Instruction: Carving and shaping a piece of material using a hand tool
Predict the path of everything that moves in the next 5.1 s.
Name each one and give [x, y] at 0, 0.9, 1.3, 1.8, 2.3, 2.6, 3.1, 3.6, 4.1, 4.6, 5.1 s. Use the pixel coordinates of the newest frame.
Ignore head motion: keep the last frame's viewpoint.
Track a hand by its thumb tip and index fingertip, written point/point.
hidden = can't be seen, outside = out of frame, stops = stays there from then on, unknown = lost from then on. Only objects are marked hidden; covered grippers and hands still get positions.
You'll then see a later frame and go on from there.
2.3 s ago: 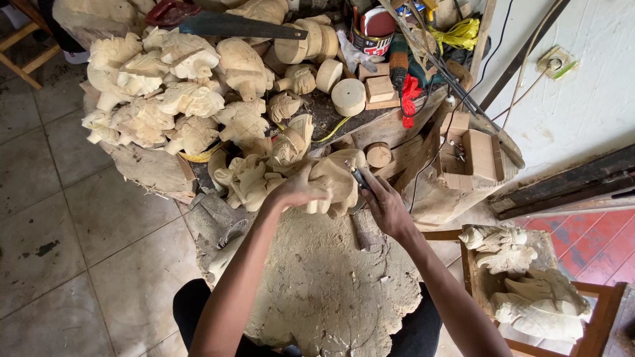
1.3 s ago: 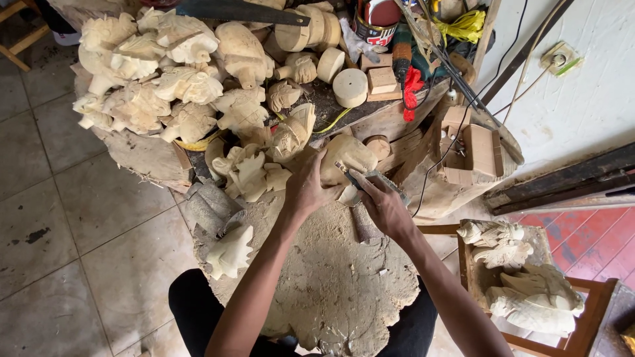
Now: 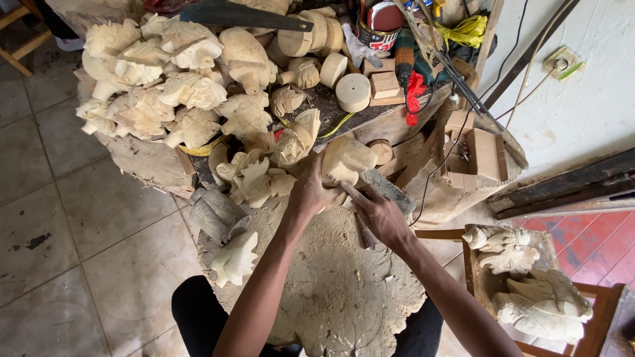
slim dark corded rotary carving tool: [361, 201] [362, 193] [365, 190] [370, 192] [368, 193] [368, 195] [371, 195] [369, 199] [369, 203] [383, 176] [375, 170]
left hand: [347, 185]/[326, 149] [341, 208]/[326, 151] [342, 202]/[326, 152] [340, 197]/[323, 151] [338, 195]/[323, 152] [338, 195]/[322, 152] [336, 193]/[324, 156] [338, 196]/[323, 157] [344, 195]/[327, 155] [349, 193]/[329, 155] [356, 182]/[334, 147]
right hand: [354, 203]/[345, 190] [357, 199]/[348, 185] [362, 199]/[356, 186] [367, 201]/[362, 183] [368, 205]/[361, 185] [364, 205]/[359, 188] [366, 204]/[361, 187] [365, 208]/[361, 184] [367, 211]/[361, 188] [383, 186]/[378, 177] [379, 174]/[371, 170]

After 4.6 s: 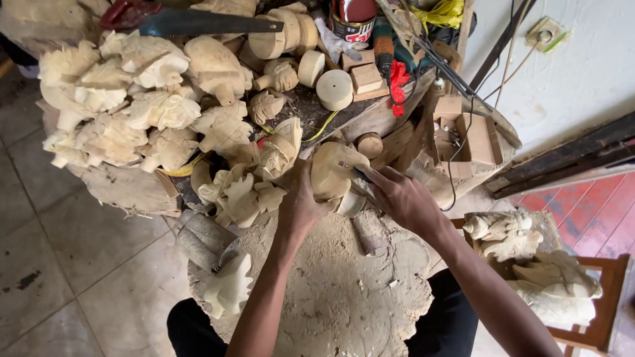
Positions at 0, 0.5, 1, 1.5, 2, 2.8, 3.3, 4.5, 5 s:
slim dark corded rotary carving tool: [370, 178] [361, 173] [364, 168] [364, 169] [367, 171] [373, 160] [374, 156] [364, 159] [362, 164]
left hand: [338, 199]/[312, 162] [344, 187]/[316, 153] [344, 190]/[317, 145] [346, 190]/[318, 146] [345, 190]/[318, 147] [345, 189]/[319, 143] [348, 187]/[321, 142] [348, 190]/[321, 144] [348, 187]/[333, 133]
right hand: [371, 189]/[365, 179] [364, 178]/[357, 174] [368, 175]/[360, 170] [372, 181]/[369, 176] [371, 181]/[365, 176] [376, 168]/[371, 164] [366, 165]/[359, 161] [360, 161]/[344, 152] [364, 169]/[348, 158]

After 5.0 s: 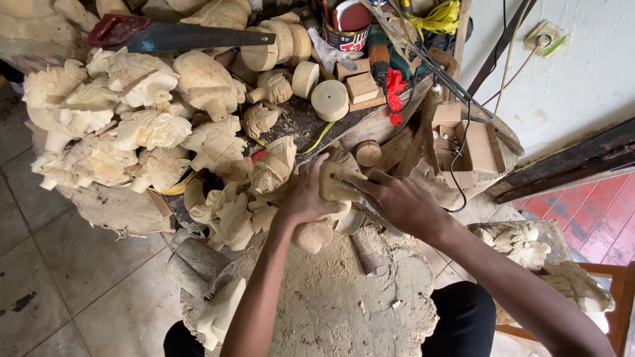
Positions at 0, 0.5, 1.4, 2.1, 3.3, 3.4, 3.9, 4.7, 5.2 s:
slim dark corded rotary carving tool: [362, 186] [366, 183] [372, 187] [373, 189] [377, 187] [376, 189] [373, 188] [369, 191] [380, 184]
left hand: [347, 208]/[330, 152] [333, 218]/[321, 172] [340, 215]/[326, 170] stops
right hand: [364, 192]/[348, 180] [366, 192]/[356, 173] [373, 197]/[370, 192] [375, 204]/[372, 199] [396, 207]/[394, 202] [381, 207]/[376, 200] [378, 208]/[374, 200] [388, 204]/[397, 202] [398, 203]/[399, 199]

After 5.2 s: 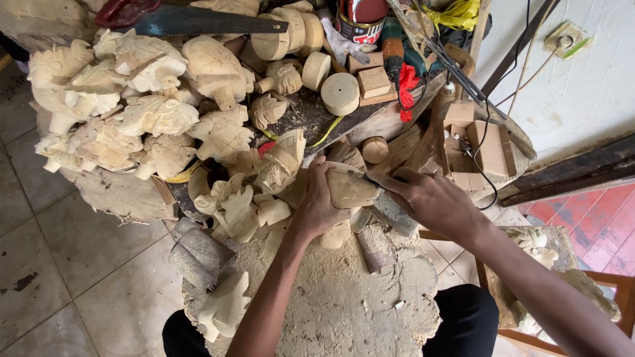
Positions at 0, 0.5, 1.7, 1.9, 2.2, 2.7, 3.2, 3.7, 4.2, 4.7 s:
slim dark corded rotary carving tool: [389, 182] [385, 188] [373, 191] [376, 193] [375, 200] [375, 202] [371, 204] [371, 207] [379, 210] [377, 208]
left hand: [350, 213]/[334, 165] [350, 213]/[333, 163] [352, 211]/[329, 158] [349, 212]/[326, 160] [354, 210]/[326, 160] [350, 217]/[323, 162] [353, 222]/[330, 161] stops
right hand: [407, 203]/[408, 199] [408, 206]/[402, 198] [375, 195]/[366, 186] [379, 200]/[370, 191] [377, 207]/[370, 198] [371, 212]/[363, 202] [373, 216]/[364, 204] [373, 219]/[361, 205] [384, 224]/[368, 209] [380, 219]/[365, 204]

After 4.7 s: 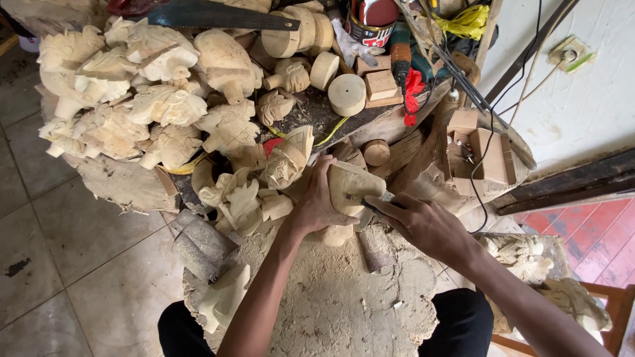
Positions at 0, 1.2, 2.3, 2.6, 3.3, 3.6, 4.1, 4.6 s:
right hand: [386, 218]/[372, 203] [389, 219]/[372, 206] [392, 221]/[386, 215] [388, 221]/[382, 214] [388, 220]/[375, 210] [384, 222]/[369, 208] [384, 222]/[370, 210] [391, 225]/[384, 217]

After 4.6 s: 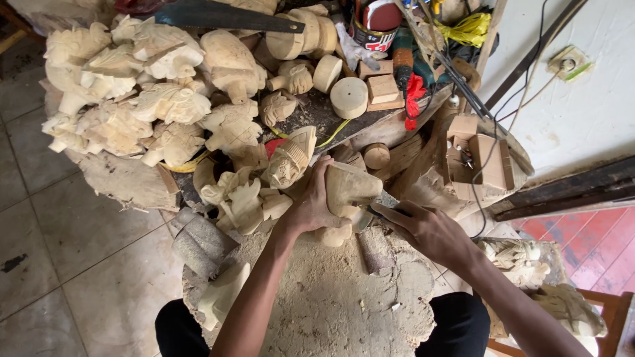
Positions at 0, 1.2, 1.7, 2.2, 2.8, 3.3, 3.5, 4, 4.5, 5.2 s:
slim dark corded rotary carving tool: [389, 213] [380, 216] [378, 218] [380, 216] [379, 221] [385, 211] [389, 205] [386, 210] stops
left hand: [349, 227]/[333, 157] [347, 234]/[335, 154] [347, 233]/[337, 156] [345, 231]/[335, 156] [348, 229]/[335, 155] [343, 227]/[336, 163] [342, 223]/[343, 162] [355, 223]/[352, 159] [355, 224]/[349, 159] [356, 220]/[345, 158]
right hand: [391, 225]/[384, 218] [381, 227]/[373, 218] [379, 228]/[366, 215] [382, 228]/[368, 213] [378, 232]/[369, 219] [390, 225]/[380, 210] [393, 216]/[388, 204] [386, 220]/[377, 209] [384, 224]/[372, 212] [387, 222]/[377, 212]

